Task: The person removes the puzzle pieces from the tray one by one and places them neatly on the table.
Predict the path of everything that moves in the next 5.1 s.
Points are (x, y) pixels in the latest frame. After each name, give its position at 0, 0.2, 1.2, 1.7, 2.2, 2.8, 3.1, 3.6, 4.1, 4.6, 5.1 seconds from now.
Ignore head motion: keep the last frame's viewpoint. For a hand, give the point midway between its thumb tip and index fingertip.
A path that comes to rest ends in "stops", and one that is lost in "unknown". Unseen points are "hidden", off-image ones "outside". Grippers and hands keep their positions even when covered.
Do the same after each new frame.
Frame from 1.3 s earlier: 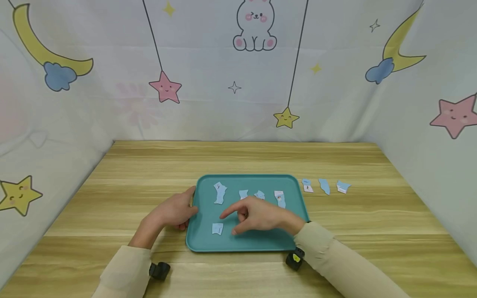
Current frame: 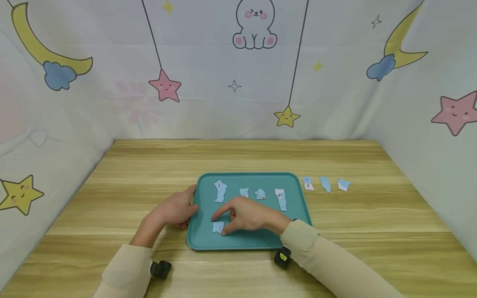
small square blue puzzle piece: (218, 227) (217, 227) (227, 223) (241, 216) (252, 212) (266, 208) (270, 205) (283, 201) (298, 196) (310, 194) (327, 189)
right hand: (214, 226) (213, 227) (222, 222) (235, 215) (246, 211) (260, 206) (264, 204) (278, 201) (293, 198) (305, 194) (320, 188)

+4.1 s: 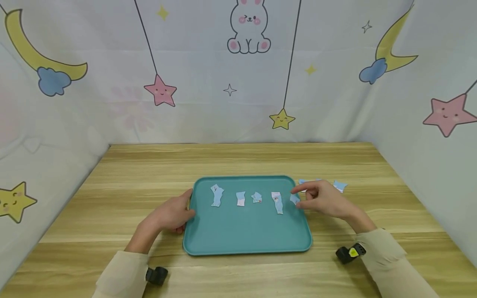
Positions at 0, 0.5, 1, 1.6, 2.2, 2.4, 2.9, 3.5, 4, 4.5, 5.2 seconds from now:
small square blue puzzle piece: (294, 199) (306, 196) (323, 191) (342, 187) (359, 185) stops
right hand: (289, 200) (301, 196) (316, 190) (336, 186) (350, 184) (352, 183) (352, 182) (353, 181) (352, 181) (350, 170) (305, 180)

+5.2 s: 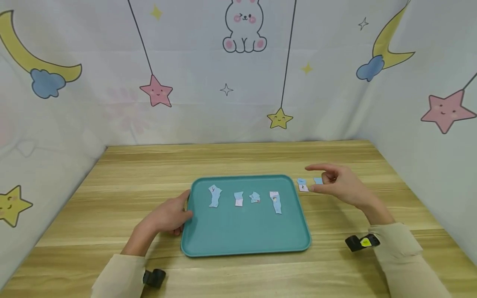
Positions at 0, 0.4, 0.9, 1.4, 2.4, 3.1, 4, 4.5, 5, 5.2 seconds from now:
long blue and white puzzle piece: (276, 202) (276, 202) (276, 202) (276, 202) (277, 203) (287, 199) (309, 199) (311, 208) (312, 211) (312, 212)
right hand: (303, 179) (283, 198) (276, 200) (274, 201) (274, 203) (285, 198) (307, 200) (309, 206) (309, 209) (309, 210)

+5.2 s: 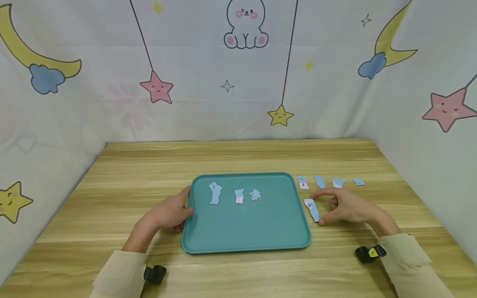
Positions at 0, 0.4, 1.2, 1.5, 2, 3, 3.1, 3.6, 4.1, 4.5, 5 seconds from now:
star-shaped blue puzzle piece: (255, 195) (255, 195) (255, 195) (255, 195) (255, 195) (255, 195) (255, 195) (255, 195) (256, 195) (261, 191) (274, 190)
right hand: (309, 208) (310, 206) (288, 185) (276, 187) (259, 190) (251, 194) (251, 194) (251, 195) (252, 194) (257, 190) (270, 189)

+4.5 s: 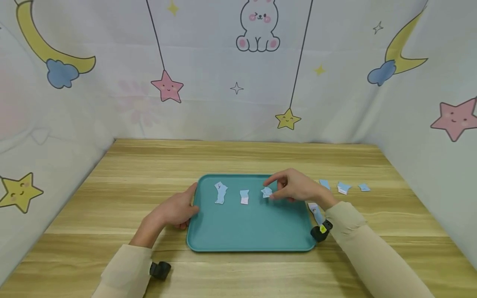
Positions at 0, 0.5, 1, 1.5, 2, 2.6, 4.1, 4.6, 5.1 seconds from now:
star-shaped blue puzzle piece: (267, 192) (280, 192) (296, 193) (312, 199) (327, 204) (334, 208) (335, 212) stops
right hand: (263, 192) (276, 191) (292, 192) (308, 199) (322, 202) (328, 207) (330, 200) (315, 188) (289, 183)

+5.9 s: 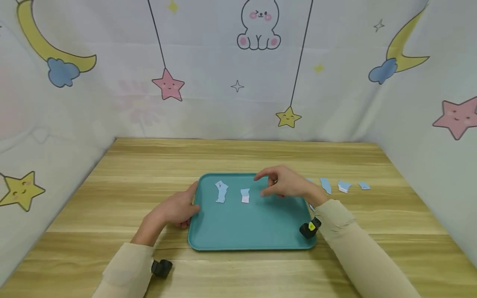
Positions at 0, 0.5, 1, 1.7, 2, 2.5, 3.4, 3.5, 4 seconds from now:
rectangular blue and white puzzle piece: (245, 195) (245, 195) (245, 195) (246, 195) (251, 193) (265, 196) (289, 198) (291, 198) (306, 197)
right hand: (253, 186) (244, 194) (241, 195) (241, 194) (247, 192) (260, 194) (283, 196) (285, 196) (300, 196)

